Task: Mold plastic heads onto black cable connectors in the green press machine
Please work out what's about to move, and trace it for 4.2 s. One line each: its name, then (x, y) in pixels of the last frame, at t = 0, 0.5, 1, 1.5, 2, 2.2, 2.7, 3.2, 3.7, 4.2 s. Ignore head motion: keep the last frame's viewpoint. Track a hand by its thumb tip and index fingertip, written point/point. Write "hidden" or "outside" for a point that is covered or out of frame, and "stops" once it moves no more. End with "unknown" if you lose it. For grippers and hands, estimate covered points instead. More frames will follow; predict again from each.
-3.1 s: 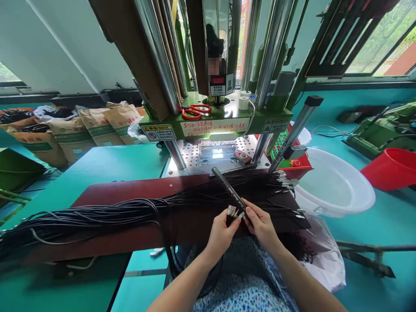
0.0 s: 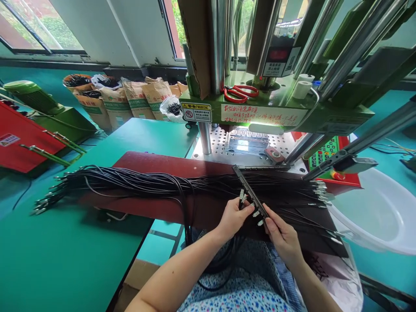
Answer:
dark metal connector holder bar: (252, 194) (259, 194) (254, 195) (252, 197) (251, 199) (252, 199) (250, 200) (249, 201) (249, 200) (245, 202)
small bunch of black cables with metal plugs: (231, 246) (232, 246) (231, 244) (227, 247) (228, 245) (228, 245) (226, 245) (225, 244) (225, 244) (222, 246)
left hand: (258, 205)/(250, 210) (245, 192)/(241, 201) (247, 193)/(243, 205) (245, 194)/(242, 205) (241, 191)/(238, 205) (243, 192)/(236, 205) (234, 189)/(232, 198) (231, 189)/(226, 202) stops

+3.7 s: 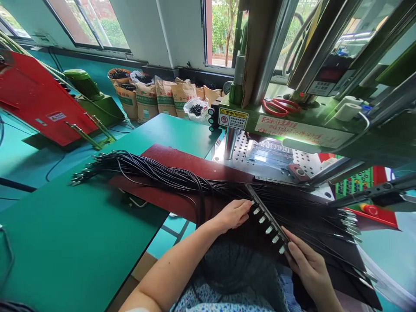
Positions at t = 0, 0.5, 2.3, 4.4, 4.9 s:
dark metal connector holder bar: (268, 216) (265, 217) (276, 159) hidden hidden
small bunch of black cables with metal plugs: (240, 257) (237, 258) (271, 178) (271, 176) (272, 173)
left hand: (253, 200)/(244, 212) (253, 202)/(245, 215) (262, 155)/(262, 150) (273, 152)/(273, 154) (278, 157)/(274, 150)
right hand: (288, 244)/(281, 229) (286, 248)/(280, 228) (284, 155)/(283, 156) (276, 151)/(273, 150) (278, 156)/(276, 157)

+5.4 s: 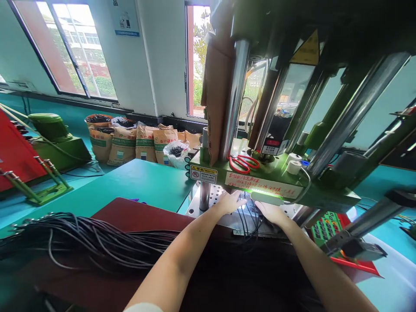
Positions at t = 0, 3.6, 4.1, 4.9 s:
small bunch of black cables with metal plugs: (249, 222) (246, 234) stops

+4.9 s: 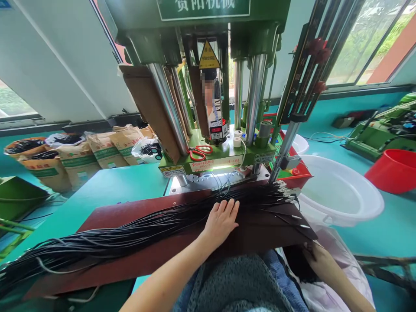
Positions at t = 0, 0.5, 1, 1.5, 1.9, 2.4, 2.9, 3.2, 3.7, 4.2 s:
small bunch of black cables with metal plugs: hidden hidden (257, 235) (281, 225) (285, 217) (284, 216) (285, 222) (272, 249) (258, 264) (242, 252)
left hand: (237, 225)/(240, 203) (237, 202)/(240, 202) (229, 251)/(240, 240) (283, 226)/(280, 232) (281, 216)/(278, 222) (279, 208)/(276, 218) (288, 227)/(276, 218) (275, 254)/(277, 265) (274, 243)/(273, 255) (252, 223)/(253, 231)
right hand: (305, 249)/(299, 242) (302, 273)/(289, 253) (278, 222)/(266, 208) (293, 223)/(290, 215) (293, 210)/(293, 211) (298, 209)/(299, 218) (306, 208)/(305, 212) (286, 230)/(273, 224) (261, 219)/(246, 208) (247, 188)/(239, 186)

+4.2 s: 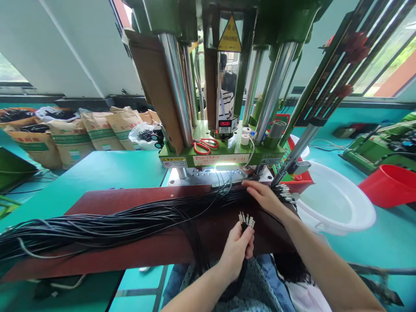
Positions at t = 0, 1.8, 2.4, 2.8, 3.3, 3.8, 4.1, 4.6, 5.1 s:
dark metal connector holder bar: hidden (256, 202) (258, 203) (252, 203) (255, 206) (253, 205) (252, 206) (251, 208) (249, 210)
small bunch of black cables with metal plugs: (241, 256) hidden (243, 255) (241, 256) (239, 258) (237, 258) (236, 259) stops
right hand: (250, 189)/(242, 186) (270, 223)/(264, 211) (273, 222)/(267, 213) (269, 226)/(263, 214) (272, 224)/(267, 215) (269, 226)/(264, 216) (270, 224)/(265, 215) (270, 225)/(265, 216) (268, 229)/(262, 218)

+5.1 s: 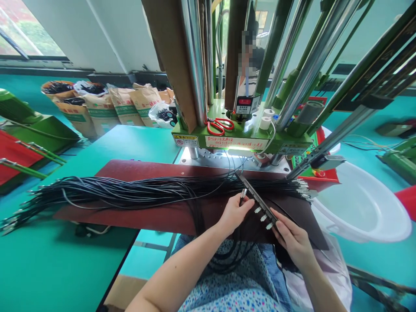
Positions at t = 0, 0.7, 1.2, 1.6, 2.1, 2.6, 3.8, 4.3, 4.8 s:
dark metal connector holder bar: (258, 199) (259, 201) (258, 201) (256, 202) (258, 207) (274, 227) (286, 234) (260, 219) (237, 207)
small bunch of black cables with metal plugs: (237, 246) (235, 245) (233, 247) (231, 245) (233, 248) (247, 263) (250, 262) (235, 258) (224, 249)
left hand: (254, 197)/(246, 202) (251, 196)/(243, 202) (237, 185)/(234, 196) (243, 190)/(236, 201) (240, 191)/(241, 204) (287, 207)/(280, 203) (252, 196)/(252, 196) (242, 192)/(244, 190) (167, 200)/(168, 183)
right hand: (276, 222)/(271, 210) (278, 220)/(272, 211) (278, 221)/(272, 211) (277, 223)/(271, 212) (282, 234)/(274, 220) (304, 262)/(294, 245) (312, 265)/(299, 247) (281, 235)/(271, 222) (258, 200)/(252, 199)

